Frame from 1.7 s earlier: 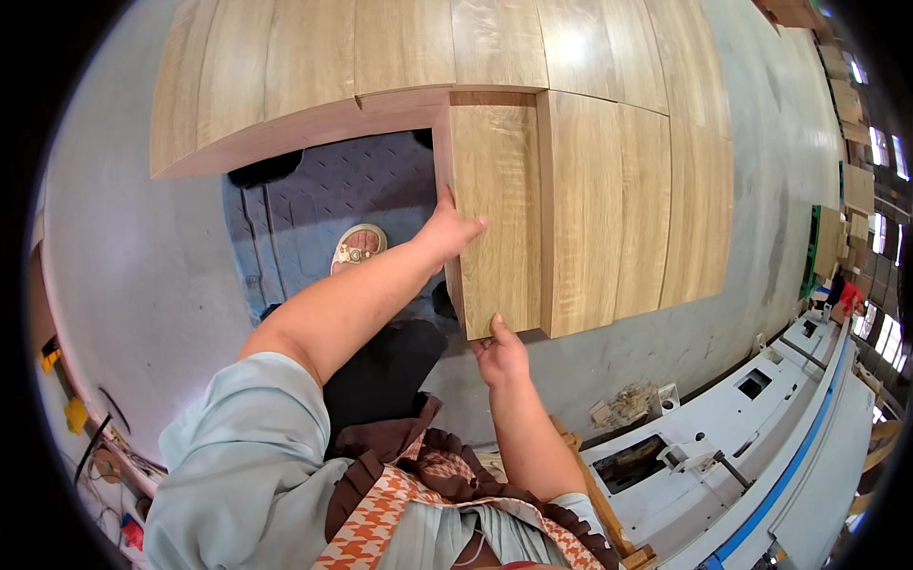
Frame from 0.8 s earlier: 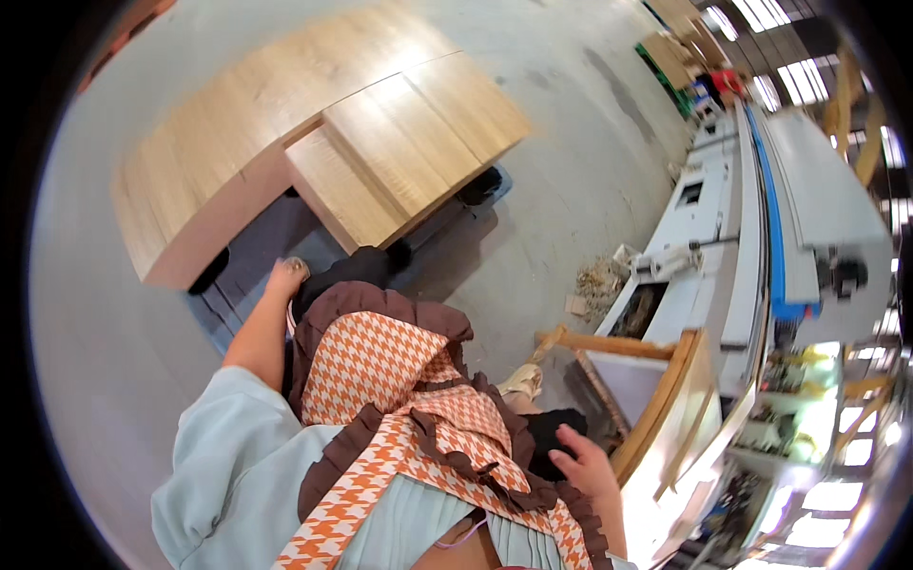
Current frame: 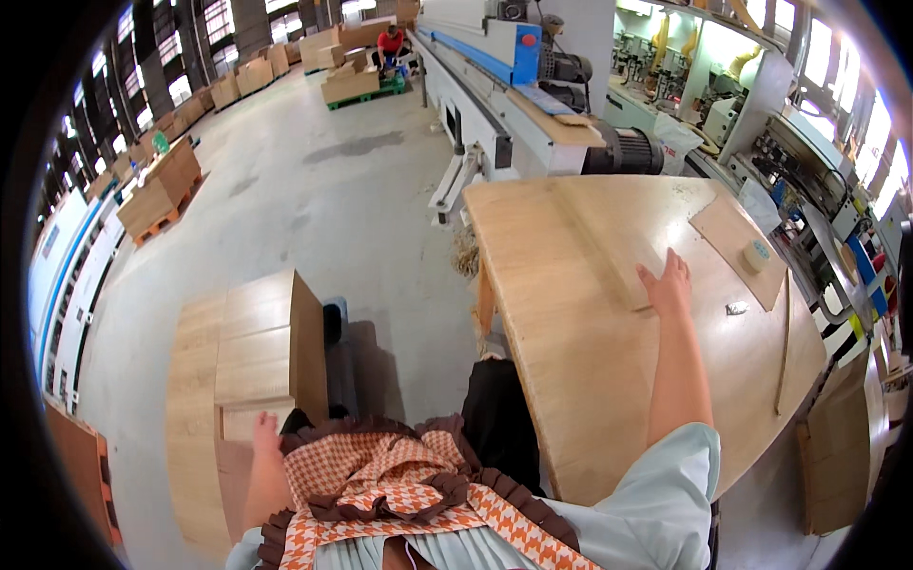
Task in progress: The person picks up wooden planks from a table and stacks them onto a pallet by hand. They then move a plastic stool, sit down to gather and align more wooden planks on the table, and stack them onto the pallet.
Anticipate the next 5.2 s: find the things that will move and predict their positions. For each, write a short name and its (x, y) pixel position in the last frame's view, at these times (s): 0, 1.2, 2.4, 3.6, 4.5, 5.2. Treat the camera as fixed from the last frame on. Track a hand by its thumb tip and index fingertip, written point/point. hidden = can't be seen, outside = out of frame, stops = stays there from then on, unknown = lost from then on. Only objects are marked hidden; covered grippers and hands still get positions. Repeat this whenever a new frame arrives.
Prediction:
bundle of wooden planks: (606, 245) (536, 339) (537, 335) (500, 316) (514, 318) (529, 357)
light wooden plank: (559, 125) (559, 125) (632, 268) hidden hidden hidden
light wooden plank: hidden hidden hidden (563, 126) (588, 144) (565, 319)
left hand: (269, 416)/(263, 411) (520, 371)/(535, 318) (520, 381)/(550, 350) (533, 362)/(553, 343) (529, 366)/(558, 346) (448, 269)/(419, 228)
right hand: (637, 270)/(668, 248) (613, 355)/(624, 325) (705, 354)/(704, 348) (585, 143)/(579, 158) (622, 181)/(627, 179) (680, 385)/(686, 345)

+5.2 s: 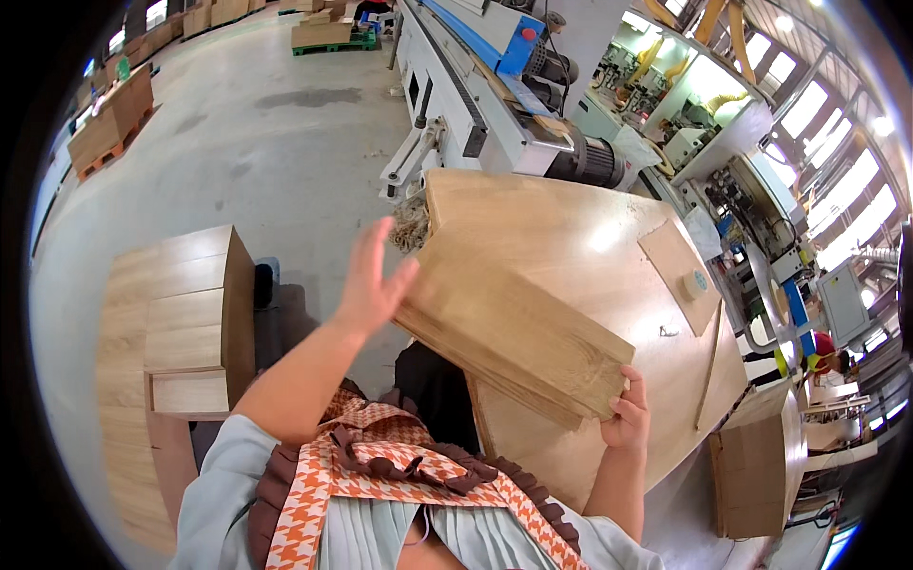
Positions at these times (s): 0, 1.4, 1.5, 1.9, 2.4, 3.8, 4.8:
bundle of wooden planks: (485, 365) (524, 339) (491, 330) (260, 345) (208, 400) (184, 394) (180, 390)
light wooden plank: (514, 325) hidden hidden hidden hidden (204, 386) (267, 278)
left hand: (413, 267)/(387, 219) (448, 330)/(445, 280) (418, 320)/(407, 271) (207, 360)/(206, 352) (178, 412)/(179, 413) (196, 398)/(195, 419) (176, 335)/(181, 312)
right hand: (616, 400)/(625, 365) (610, 394)/(617, 388) (591, 384)/(600, 367) (355, 337)/(350, 317) (269, 391)/(273, 387) (216, 400)/(194, 370) (298, 351)/(265, 289)

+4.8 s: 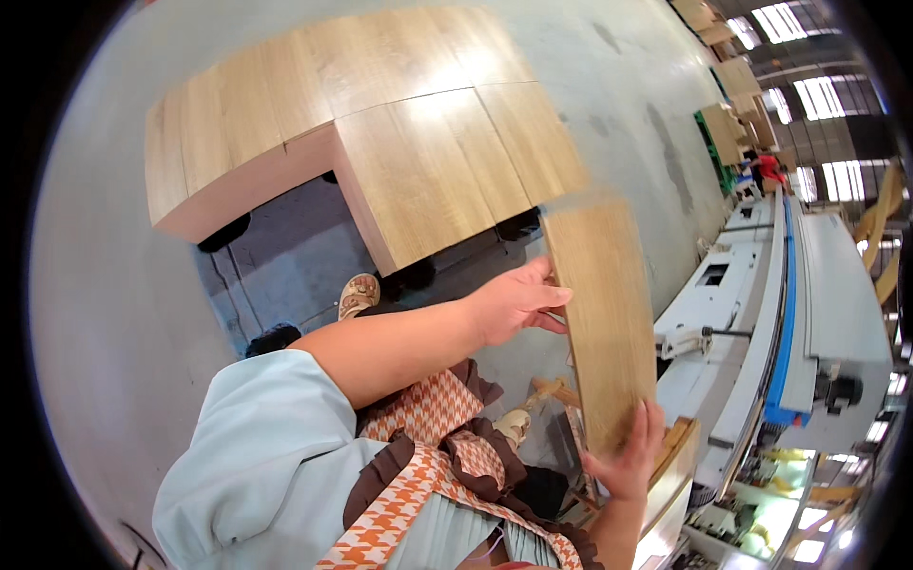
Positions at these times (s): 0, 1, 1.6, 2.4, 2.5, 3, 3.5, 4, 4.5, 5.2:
light wooden plank: (602, 325) (558, 533) (590, 532) (619, 531) hidden hidden hidden hidden hidden hidden
light wooden plank: hidden (734, 492) (734, 492) (734, 492) (734, 492) (660, 542) (660, 543) (660, 540) (657, 536) outside
left hand: (571, 292)/(585, 269) (528, 565)/outside (544, 562)/outside (531, 553)/(559, 569) (532, 555)/outside (534, 554)/outside (553, 549)/(583, 553) (454, 420)/(462, 408) (451, 414)/(459, 399) (443, 405)/(450, 393)
right hand: (583, 453)/(640, 405) outside outside outside outside (637, 547)/(633, 557) (636, 549)/(640, 556) (640, 541)/(636, 553) (637, 546)/(633, 557) (542, 495)/(555, 477)

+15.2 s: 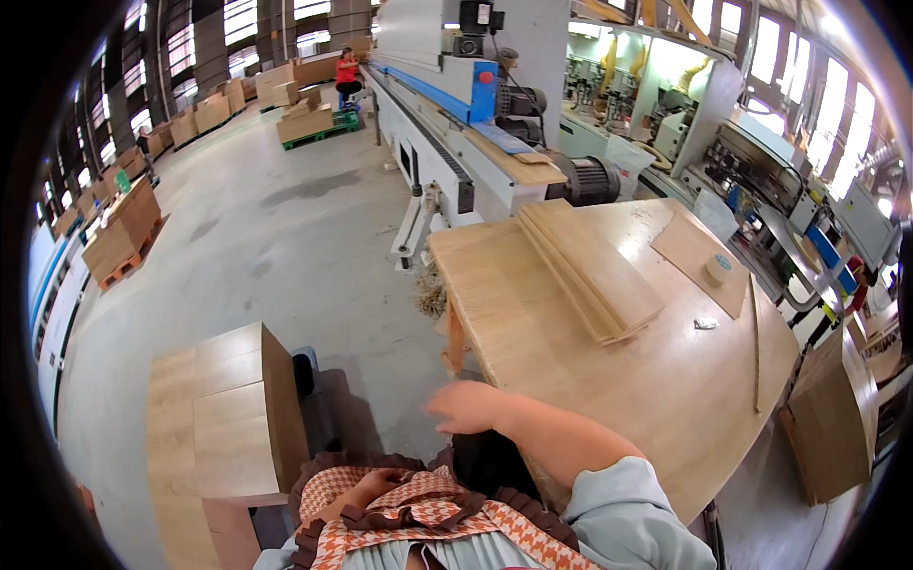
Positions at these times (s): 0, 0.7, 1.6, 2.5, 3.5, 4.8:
right hand: (442, 428)/(428, 406) (683, 320)/(679, 318) (655, 304)/(650, 304) (656, 301)/(655, 302) (653, 302)/(654, 305) (656, 305)/(649, 307)

